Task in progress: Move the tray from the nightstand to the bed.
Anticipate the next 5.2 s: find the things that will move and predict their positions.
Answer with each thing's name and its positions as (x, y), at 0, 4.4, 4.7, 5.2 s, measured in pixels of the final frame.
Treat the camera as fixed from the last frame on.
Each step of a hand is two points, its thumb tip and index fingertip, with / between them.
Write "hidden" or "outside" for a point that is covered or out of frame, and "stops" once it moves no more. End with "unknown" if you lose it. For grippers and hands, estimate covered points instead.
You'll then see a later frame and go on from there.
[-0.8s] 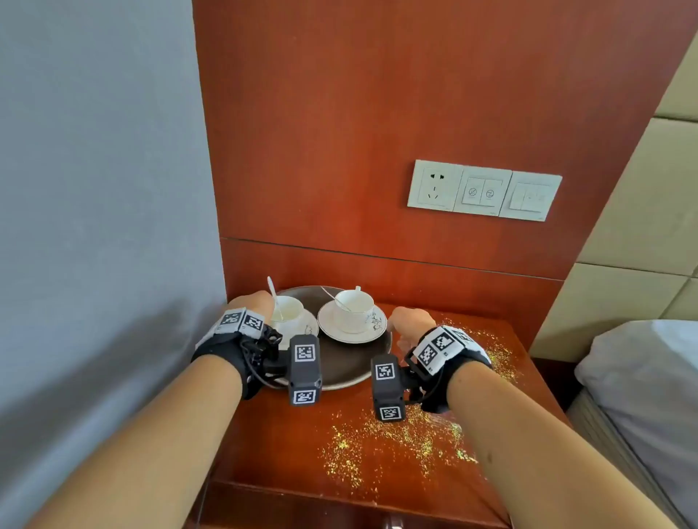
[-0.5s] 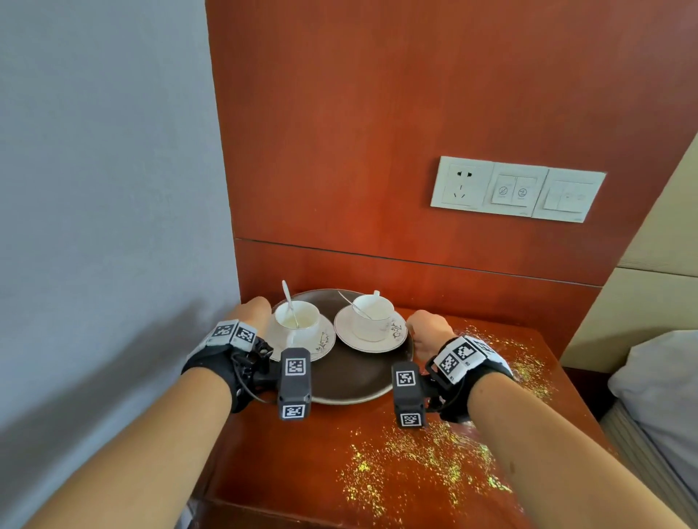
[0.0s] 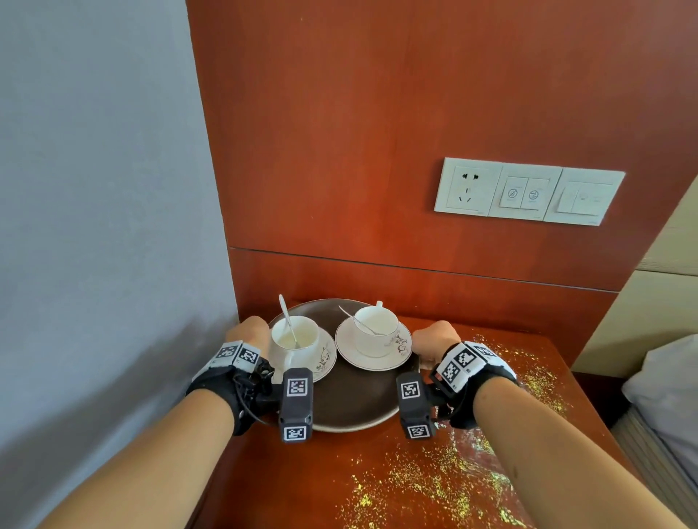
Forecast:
round brown tray with two teacups: (339, 365) outside outside outside
left hand: (258, 322)/(254, 322) outside outside outside
right hand: (413, 342)/(414, 349) outside outside outside

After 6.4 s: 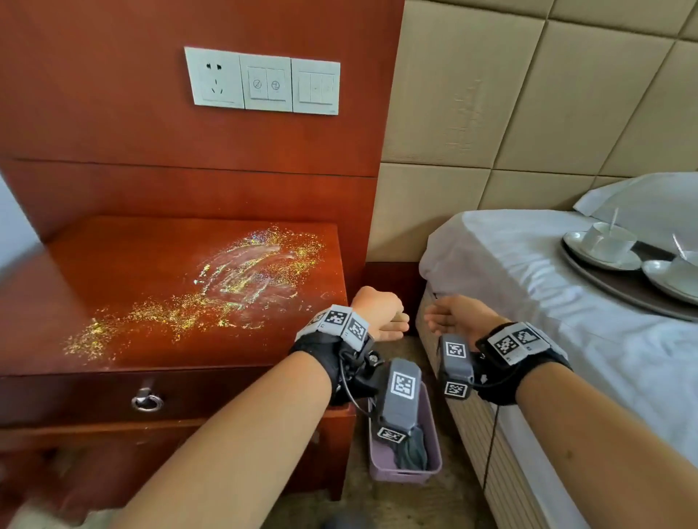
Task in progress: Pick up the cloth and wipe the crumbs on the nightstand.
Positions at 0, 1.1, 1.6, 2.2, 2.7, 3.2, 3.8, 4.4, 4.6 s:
blue-grey cleaning cloth: (410, 449) (410, 449) (391, 416) (398, 414) (441, 345) (451, 273) (249, 188) (184, 209) (178, 168)
left hand: (399, 310)/(404, 313) (396, 390)/(403, 390) (385, 397)/(394, 411) (390, 396)/(392, 398) (425, 352)/(436, 356) (439, 242)/(448, 256) (190, 141)/(195, 136) (96, 107)/(79, 127) (70, 94)/(65, 96)
right hand: (435, 302)/(429, 313) (445, 407)/(441, 410) (415, 401)/(409, 404) (421, 402)/(419, 401) (451, 319)/(428, 333) (454, 240)/(439, 251) (312, 125)/(321, 125) (248, 116)/(261, 112) (263, 112)/(277, 109)

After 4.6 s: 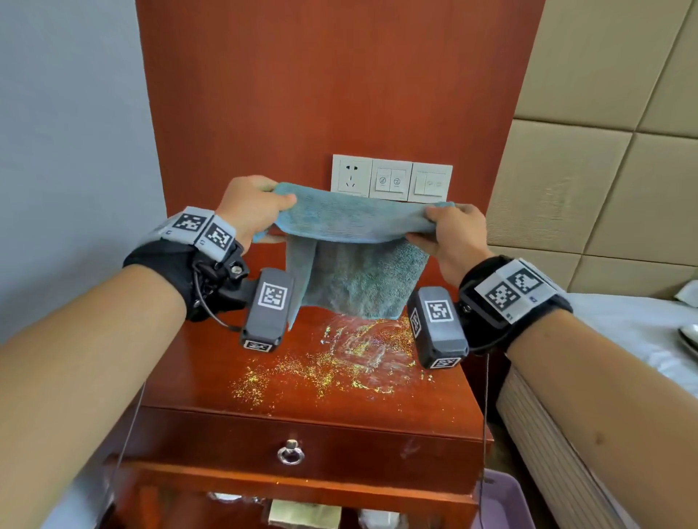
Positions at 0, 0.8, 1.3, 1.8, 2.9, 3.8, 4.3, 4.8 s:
blue-grey cleaning cloth: (354, 249) (371, 270) (353, 314) (352, 366) (336, 377) (259, 379) (377, 372) (370, 346)
left hand: (298, 196)/(295, 197) (305, 205)/(302, 191) (302, 242)/(291, 249) (321, 317)/(315, 322) (332, 377)/(325, 349) (255, 375)/(246, 349) (378, 370)/(367, 345) (374, 343)/(366, 323)
right hand: (427, 210)/(435, 208) (451, 237)/(436, 198) (434, 269)/(432, 278) (381, 337)/(380, 335) (331, 385)/(344, 358) (251, 390)/(268, 359) (373, 384)/(385, 359) (370, 351)/(382, 338)

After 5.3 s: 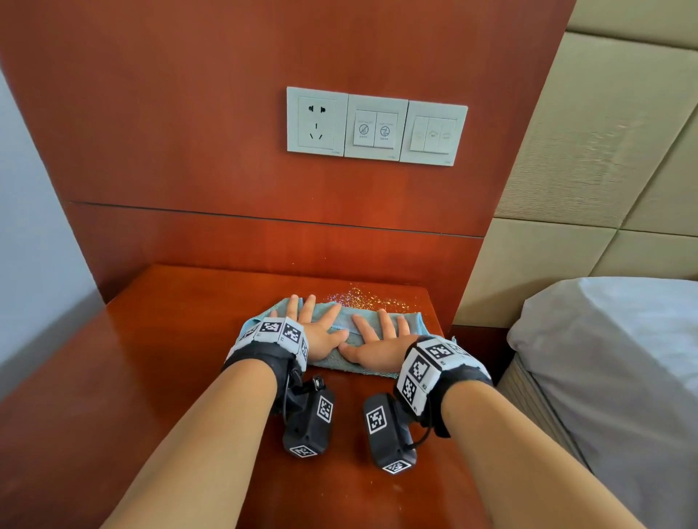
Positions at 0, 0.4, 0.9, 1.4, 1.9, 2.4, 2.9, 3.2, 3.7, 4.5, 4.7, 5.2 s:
blue-grey cleaning cloth: (338, 336) (336, 318) (336, 310) (254, 307) (198, 302) (197, 297) (296, 298) (349, 311) (362, 332) (174, 338) (173, 322) (195, 289)
left hand: (344, 331)/(335, 304) (341, 314)/(333, 290) (337, 307)/(330, 285) (251, 303)/(251, 281) (197, 297)/(196, 277) (197, 292)/(191, 273) (296, 294)/(289, 273) (352, 305)/(344, 283) (363, 332)/(355, 304) (164, 338)/(160, 309) (164, 323)/(157, 296) (189, 289)/(179, 268)
right hand: (338, 345)/(355, 324) (336, 324)/(351, 308) (333, 317)/(348, 299) (247, 312)/(269, 295) (190, 306)/(216, 289) (190, 301)/(212, 284) (293, 305)/(309, 285) (351, 317)/(366, 296) (361, 341)/(379, 317) (157, 347)/(192, 328) (160, 331)/(189, 310) (187, 292)/(206, 278)

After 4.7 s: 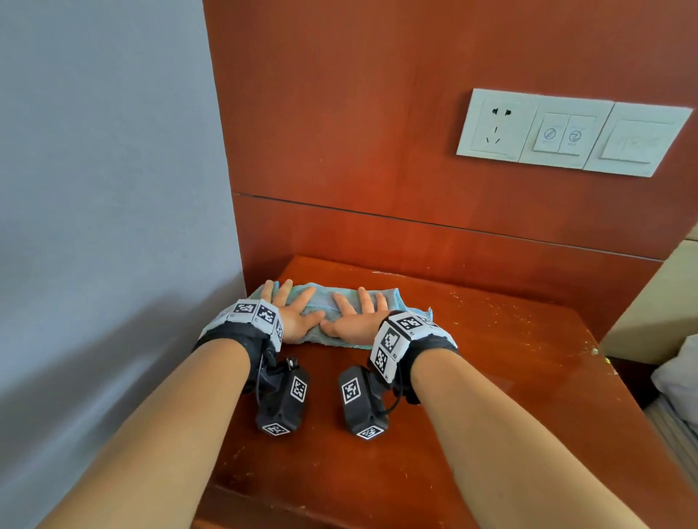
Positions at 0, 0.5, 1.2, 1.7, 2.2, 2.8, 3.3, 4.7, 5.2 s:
blue-grey cleaning cloth: (325, 313) (335, 283) (482, 313) (525, 335) (539, 403) (538, 520) (318, 460) (500, 412) (566, 485)
left hand: (322, 314)/(309, 286) (331, 282)/(319, 261) (486, 308)/(470, 285) (532, 334)/(513, 306) (547, 405)/(522, 361) (548, 524)/(516, 449) (312, 458)/(303, 397) (502, 414)/(476, 363) (573, 498)/(539, 433)
right hand: (319, 321)/(333, 303) (334, 285)/(343, 273) (493, 317)/(497, 299) (537, 349)/(545, 327) (555, 426)/(565, 386) outside/(566, 483) (296, 502)/(335, 423) (504, 436)/(514, 386) (579, 526)/(587, 454)

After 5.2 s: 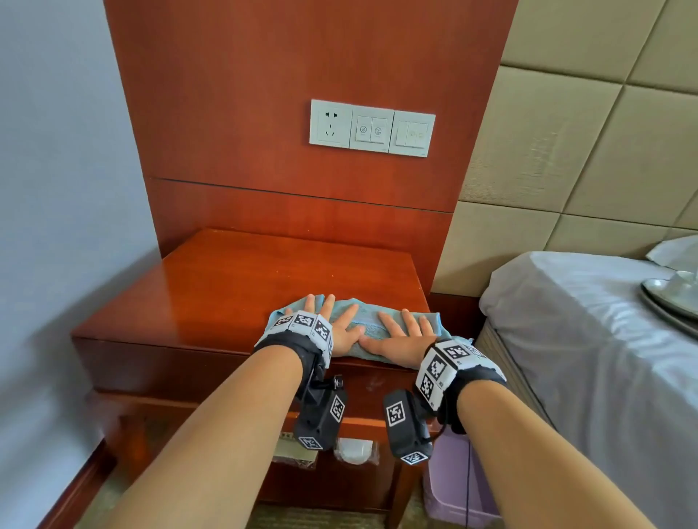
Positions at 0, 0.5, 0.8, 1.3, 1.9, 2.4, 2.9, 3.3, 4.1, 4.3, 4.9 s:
blue-grey cleaning cloth: (362, 327) (250, 319) (174, 313) (343, 336) (353, 348) (313, 340) (358, 337) (232, 319) (309, 305) (364, 311) (368, 311)
left hand: (360, 328)/(353, 306) (243, 315)/(239, 294) (163, 312)/(156, 292) (340, 334)/(329, 308) (344, 379)/(345, 317) (306, 372)/(298, 308) (353, 335)/(345, 314) (225, 323)/(221, 297) (302, 303)/(293, 280) (363, 307)/(353, 287) (367, 308)/(359, 290)
right hand: (358, 337)/(381, 314) (236, 325)/(267, 303) (154, 319)/(188, 298) (333, 348)/(357, 320) (351, 376)/(363, 322) (306, 368)/(320, 317) (359, 340)/(370, 319) (225, 331)/(247, 304) (305, 311)/(315, 292) (367, 318)/(375, 301) (372, 315)/(385, 299)

